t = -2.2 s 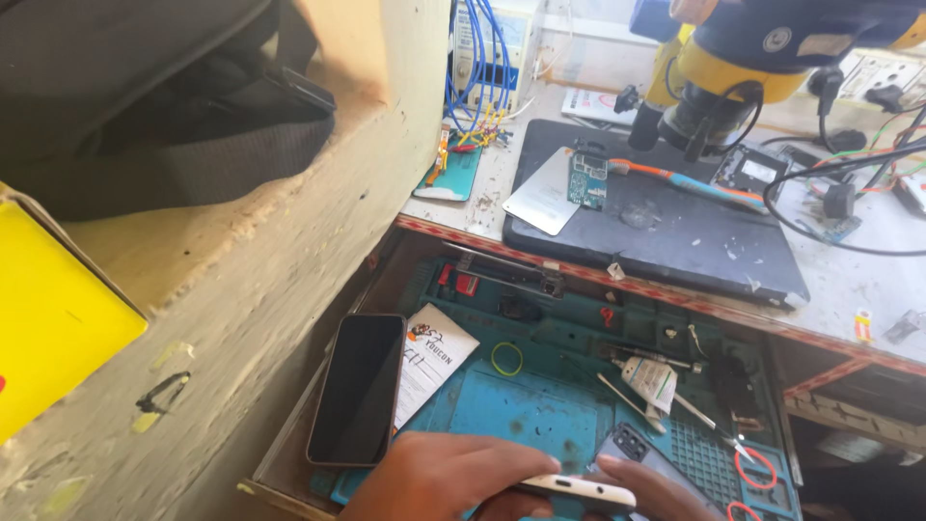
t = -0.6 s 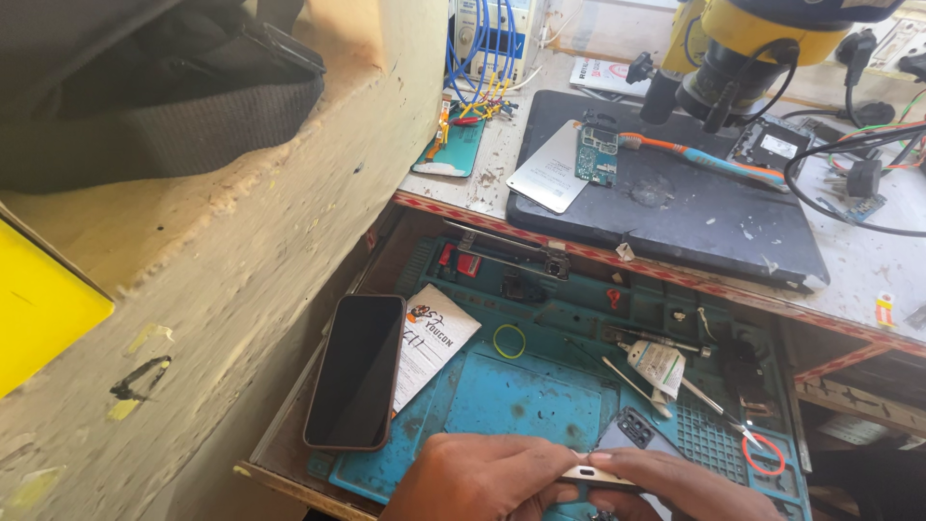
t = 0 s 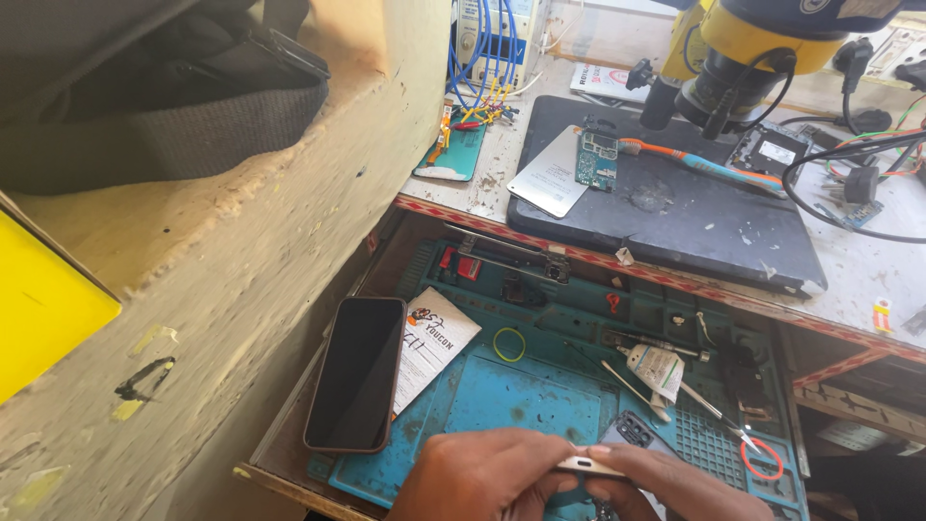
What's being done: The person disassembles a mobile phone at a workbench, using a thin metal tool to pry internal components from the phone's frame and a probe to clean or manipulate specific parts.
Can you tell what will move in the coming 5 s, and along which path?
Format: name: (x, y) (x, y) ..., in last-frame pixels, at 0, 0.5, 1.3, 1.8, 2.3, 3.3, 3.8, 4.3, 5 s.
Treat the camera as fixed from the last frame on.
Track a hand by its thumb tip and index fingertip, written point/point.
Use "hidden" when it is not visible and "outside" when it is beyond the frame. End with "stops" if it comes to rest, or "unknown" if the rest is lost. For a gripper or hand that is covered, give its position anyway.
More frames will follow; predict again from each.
white phone with exposed internals: (584, 470) (563, 461) (532, 438) (526, 442) (526, 433) (544, 441) (555, 452) (563, 421) (622, 453)
left hand: (557, 477)/(561, 446) (539, 464)/(534, 433) (497, 430)/(503, 412) (506, 438)/(512, 413) (508, 419)/(511, 406) (503, 432)/(503, 412) (517, 464)/(522, 438) (531, 437)/(526, 400) (526, 449)/(531, 422)
right hand: (601, 476)/(604, 445) (568, 499)/(564, 436) (559, 451)/(547, 418) (566, 455)/(543, 426) (585, 457)/(525, 416) (588, 468)/(598, 376) (592, 474)/(585, 432) (603, 437)/(611, 401) (729, 485)/(719, 448)

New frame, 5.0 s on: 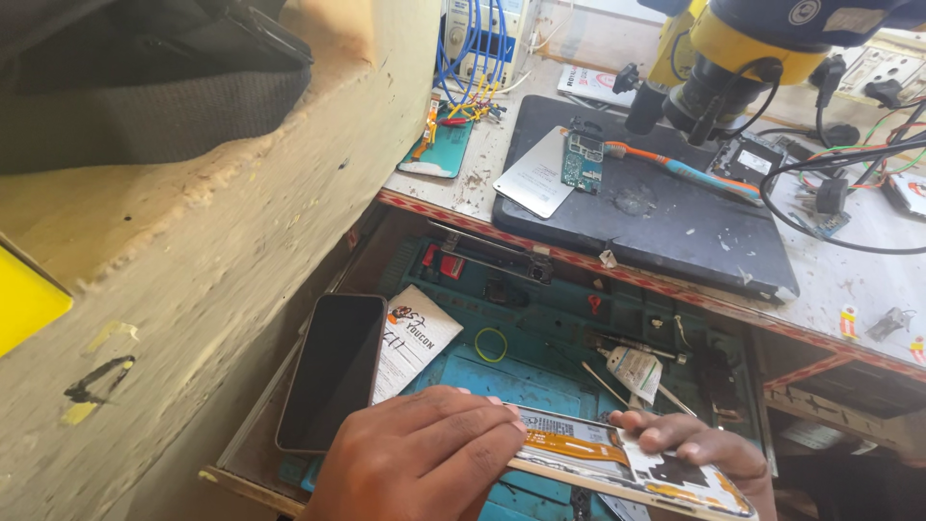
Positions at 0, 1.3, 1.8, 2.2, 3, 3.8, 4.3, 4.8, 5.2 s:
white phone with exposed internals: (600, 456) (525, 414) (496, 390) (495, 409) (498, 414) (499, 411) (498, 408) (509, 409) (529, 410)
left hand: (502, 451)/(509, 425) (508, 412)/(509, 382) (440, 379)/(439, 347) (477, 408)/(476, 386) (474, 402)/(478, 386) (473, 397)/(474, 383) (481, 410)/(479, 384) (492, 399)/(498, 387) (489, 396)/(494, 387)
right hand: (703, 488)/(696, 452) (532, 421)/(535, 387) (524, 420)/(537, 388) (510, 426)/(515, 388) (512, 428)/(509, 366) (557, 423)/(528, 398) (519, 414)/(520, 389) (524, 407)/(522, 385) (562, 425)/(563, 373)

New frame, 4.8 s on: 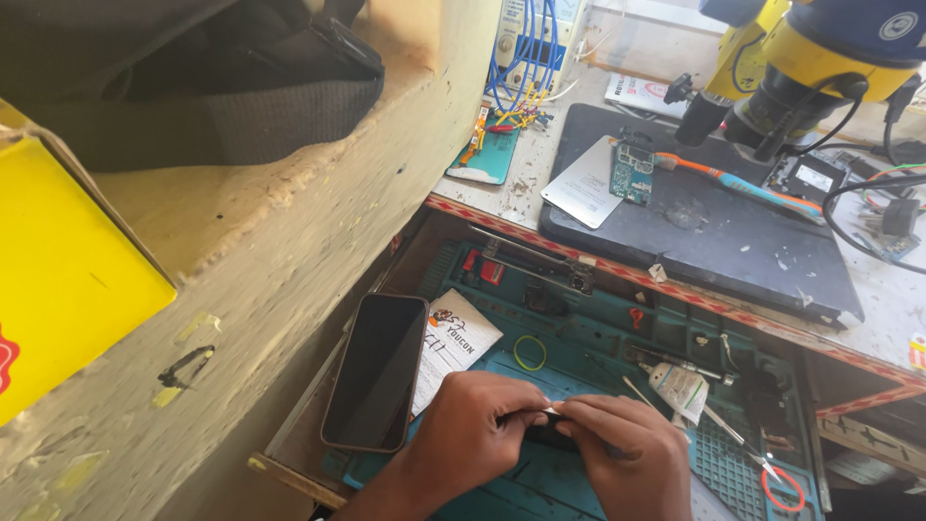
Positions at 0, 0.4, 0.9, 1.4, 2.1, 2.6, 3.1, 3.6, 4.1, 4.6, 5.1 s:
white phone with exposed internals: (551, 426) (571, 427) (563, 424) (570, 427) (556, 423) (563, 447) (552, 460) (552, 462) (553, 450) (526, 423) (489, 416)
left hand: (536, 414)/(543, 403) (532, 411)/(539, 402) (536, 413)/(540, 402) (535, 413)/(536, 400) (517, 415)/(520, 395) (519, 450)/(526, 430) (507, 482)/(519, 465) (501, 477)/(515, 463) (518, 454)/(523, 435) (478, 425)/(478, 398) (479, 412)/(479, 394)
right hand: (565, 424)/(563, 402) (601, 444)/(603, 393) (593, 430)/(586, 403) (621, 444)/(611, 416) (624, 446)/(626, 417) (657, 458)/(645, 443) (652, 499)/(646, 482) (696, 444)/(692, 448) (590, 468)/(582, 440) (586, 438)/(578, 409) (513, 423)/(502, 399)

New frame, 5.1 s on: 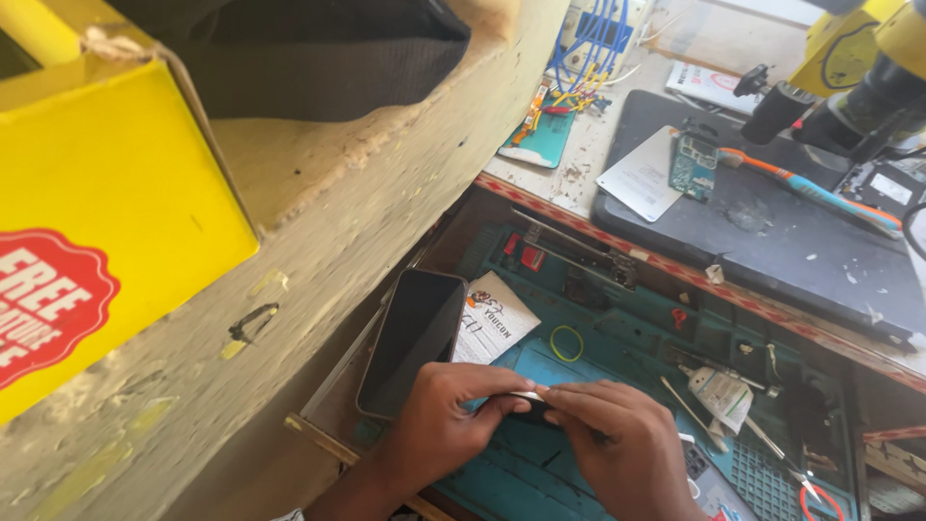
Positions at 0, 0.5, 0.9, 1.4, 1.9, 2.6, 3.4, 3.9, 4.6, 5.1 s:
white phone with exposed internals: (532, 405) (570, 409) (562, 409) (548, 408) (547, 405) (629, 437) (632, 371) (573, 340) (574, 332) (578, 335)
left hand: (524, 401)/(526, 382) (527, 398)/(526, 379) (530, 402)/(529, 381) (527, 403)/(529, 382) (531, 403)/(531, 374) (618, 436)/(621, 406) (607, 357)/(576, 281) (538, 253)/(620, 265) (560, 261)/(616, 266) (562, 262)/(625, 275)
right hand: (555, 415)/(545, 390) (602, 435)/(597, 369) (626, 438)/(589, 404) (617, 449)/(565, 399) (607, 440)/(559, 387) (660, 447)/(657, 407) (664, 422)/(674, 397) (653, 407)/(663, 371) (572, 449)/(579, 418) (585, 454)/(577, 425)

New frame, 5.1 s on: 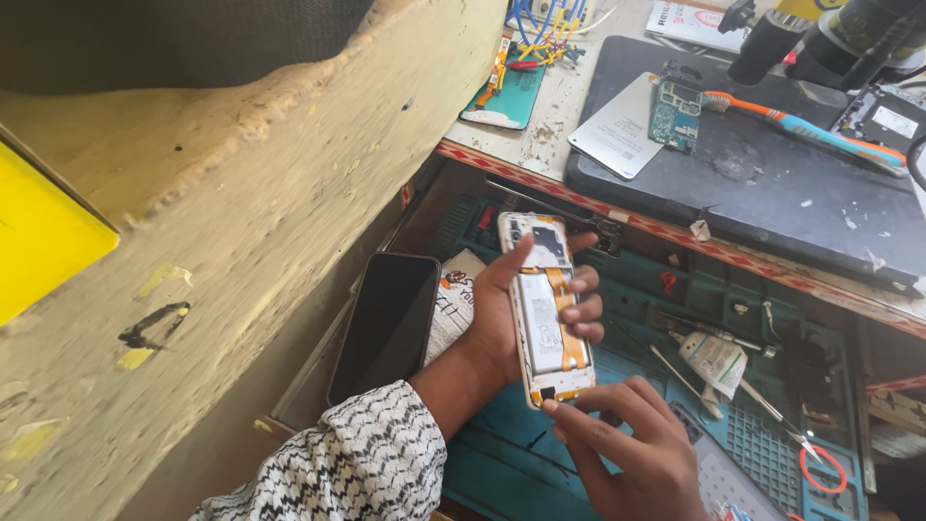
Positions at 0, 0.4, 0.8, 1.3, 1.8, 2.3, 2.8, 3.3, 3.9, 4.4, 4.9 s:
white phone with exposed internals: (546, 310) (570, 345) (550, 327) (550, 327) (557, 334) (566, 346) (556, 345) stops
thin metal scalpel tool: (770, 411) (770, 411) (770, 411) (762, 411) (721, 472) (605, 477) (603, 458) (611, 467) (612, 463) (595, 461) (583, 468)
left hand: (522, 233)/(594, 242) (557, 250)/(633, 290) (526, 246)/(589, 250) (533, 251)/(578, 250) (517, 240)/(575, 242) (540, 254)/(595, 252) (527, 253)/(574, 255) (528, 256)/(571, 258) (531, 254)/(572, 263) stops
right hand: (560, 434)/(548, 405) (566, 430)/(573, 408) (634, 390)/(635, 373) (775, 432)/(795, 421) (730, 460)/(690, 419) (604, 472)/(604, 444) (625, 462)/(616, 445) (606, 449)/(595, 432) (600, 440)/(590, 422) (587, 436)/(577, 417) (584, 450)/(577, 429)

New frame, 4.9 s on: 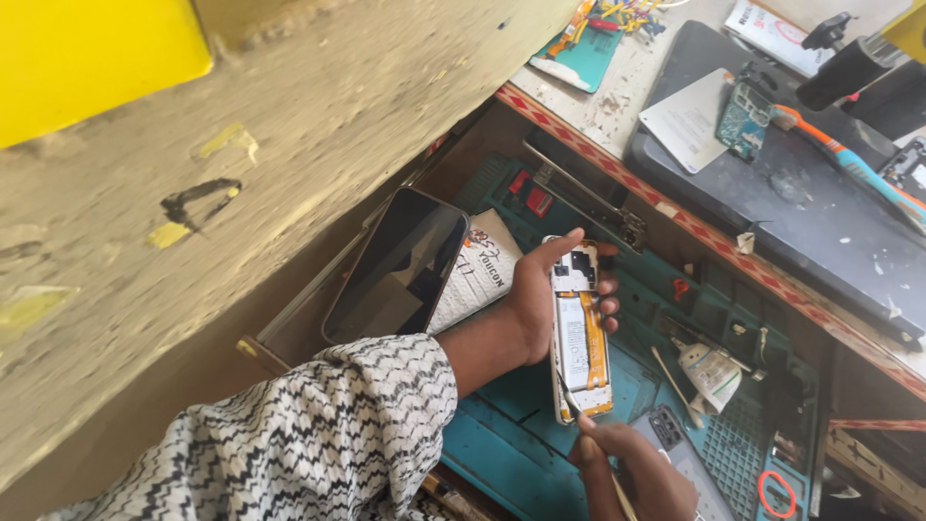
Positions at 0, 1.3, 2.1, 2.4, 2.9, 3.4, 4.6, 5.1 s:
thin metal scalpel tool: (599, 456) (572, 453) (619, 388) (621, 373) (627, 420) (619, 392) (598, 450) (581, 448)
right hand: (586, 438)/(585, 417) (554, 432)/(561, 430) (567, 377)/(590, 356) (571, 352)/(591, 346) (571, 400)/(602, 375) (563, 355)/(606, 358) (587, 440)/(595, 424) (565, 418)/(576, 415)

